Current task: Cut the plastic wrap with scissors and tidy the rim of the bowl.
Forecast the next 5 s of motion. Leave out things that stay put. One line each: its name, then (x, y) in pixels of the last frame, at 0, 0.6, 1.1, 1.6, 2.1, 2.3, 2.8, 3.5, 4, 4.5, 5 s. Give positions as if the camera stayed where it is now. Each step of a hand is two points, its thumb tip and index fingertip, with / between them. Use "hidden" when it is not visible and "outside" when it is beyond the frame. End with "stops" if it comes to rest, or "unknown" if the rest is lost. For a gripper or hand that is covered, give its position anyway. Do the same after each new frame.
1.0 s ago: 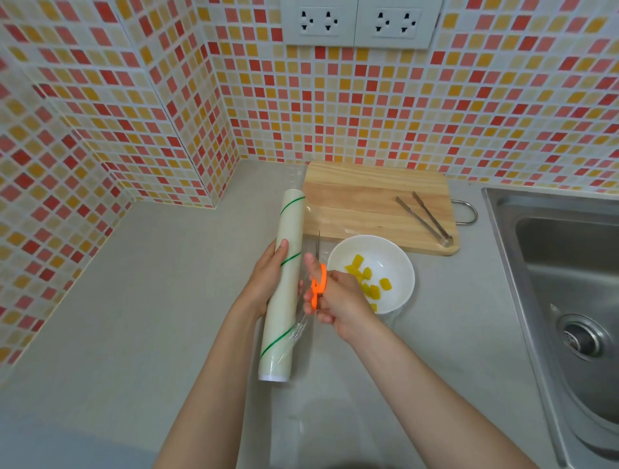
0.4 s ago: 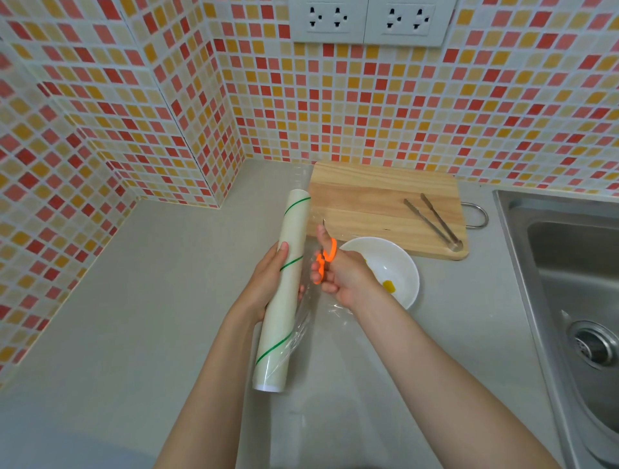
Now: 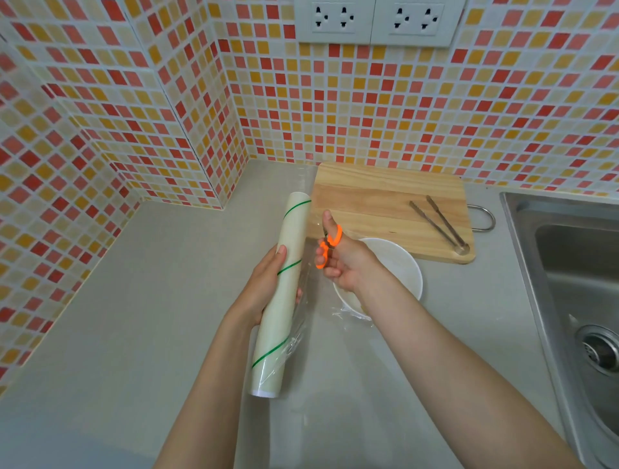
plastic wrap roll with green stripes: (283, 295) (273, 305) (269, 298) (274, 297) (267, 304) stops
orange-handled scissors: (327, 241) (327, 217) (479, 283) (470, 322) stops
white bowl with yellow fruit pieces: (378, 278) (378, 278) (378, 278) (378, 278) (378, 278) (378, 278) (391, 296) (385, 308) (380, 310) (380, 303) (369, 294)
clear plastic wrap sheet: (369, 279) (369, 279) (369, 279) (369, 279) (369, 279) (367, 273) (383, 293) (385, 306) (383, 308) (382, 305) (372, 296)
left hand: (288, 246)/(300, 251) (277, 257)/(292, 264) (284, 276)/(263, 250) (289, 272)/(260, 249) (314, 252)/(298, 244) (315, 246)/(310, 241) (362, 250)/(356, 233) (343, 228)/(350, 219) (340, 263)/(358, 256) (339, 280)/(354, 271) (316, 249)/(348, 253)
right hand: (322, 213)/(322, 245) (318, 189)/(323, 216) (470, 295)/(477, 289) (478, 338)/(481, 334) (429, 301)/(440, 272) (385, 294)/(392, 264) (406, 323)/(408, 297) (420, 261)/(402, 246) (436, 262)/(393, 260) (456, 278)/(418, 268) (428, 270)/(394, 280)

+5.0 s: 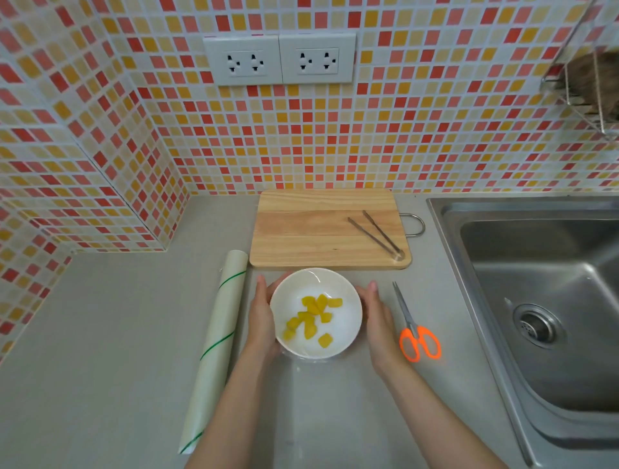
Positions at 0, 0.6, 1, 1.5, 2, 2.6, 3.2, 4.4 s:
white bowl with yellow fruit pieces: (316, 313) (336, 312) (326, 319) (325, 315) (326, 314) (332, 307) stops
clear plastic wrap sheet: (316, 315) (336, 313) (326, 319) (325, 316) (326, 315) (332, 307) stops
left hand: (261, 277)/(294, 276) (285, 289)/(304, 277) (271, 286)/(297, 280) (266, 283)/(302, 276) (255, 292)/(263, 276) (276, 290)/(302, 277) (278, 284)/(304, 270) (287, 283)/(300, 268)
right hand: (364, 281)/(338, 294) (377, 282)/(355, 285) (363, 280)/(372, 261) (362, 268)/(338, 266) (387, 275)/(363, 266) (380, 295)/(364, 281) (375, 273)/(350, 264) (373, 272)/(348, 266)

